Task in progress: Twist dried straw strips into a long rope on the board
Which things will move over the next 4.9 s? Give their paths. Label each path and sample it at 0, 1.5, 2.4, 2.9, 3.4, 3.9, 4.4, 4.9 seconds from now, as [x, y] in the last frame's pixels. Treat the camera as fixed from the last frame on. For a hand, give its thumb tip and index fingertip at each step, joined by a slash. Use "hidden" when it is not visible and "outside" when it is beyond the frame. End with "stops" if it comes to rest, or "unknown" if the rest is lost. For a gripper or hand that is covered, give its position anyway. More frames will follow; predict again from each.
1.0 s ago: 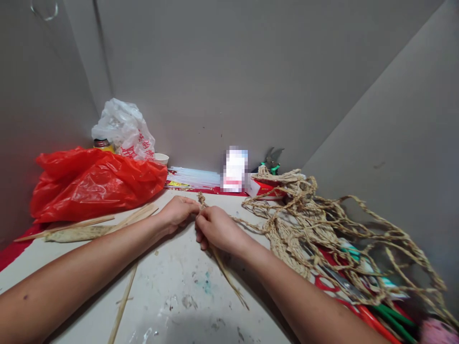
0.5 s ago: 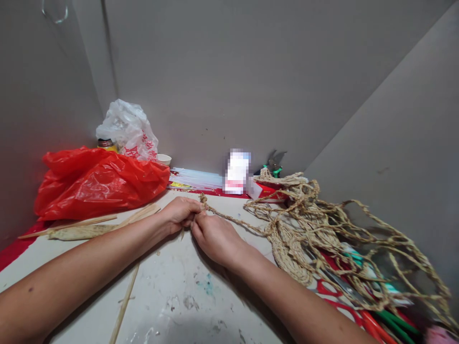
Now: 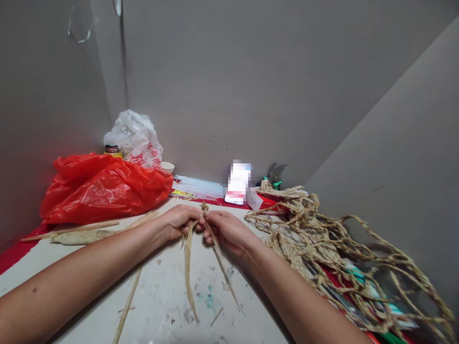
left hand: [205, 219]/[205, 218] [202, 217]/[204, 218] [206, 224]/[206, 232] [206, 226]/[204, 230] [210, 225]/[201, 225] [211, 221]/[204, 224] [203, 223]/[204, 218] [204, 222]/[202, 219]
right hand: [202, 213]/[202, 222] [205, 222]/[207, 226] [210, 229]/[211, 238] [215, 228]/[215, 238] [208, 218]/[216, 235] [205, 213]/[213, 230] [205, 213]/[219, 226] [209, 221]/[214, 228]

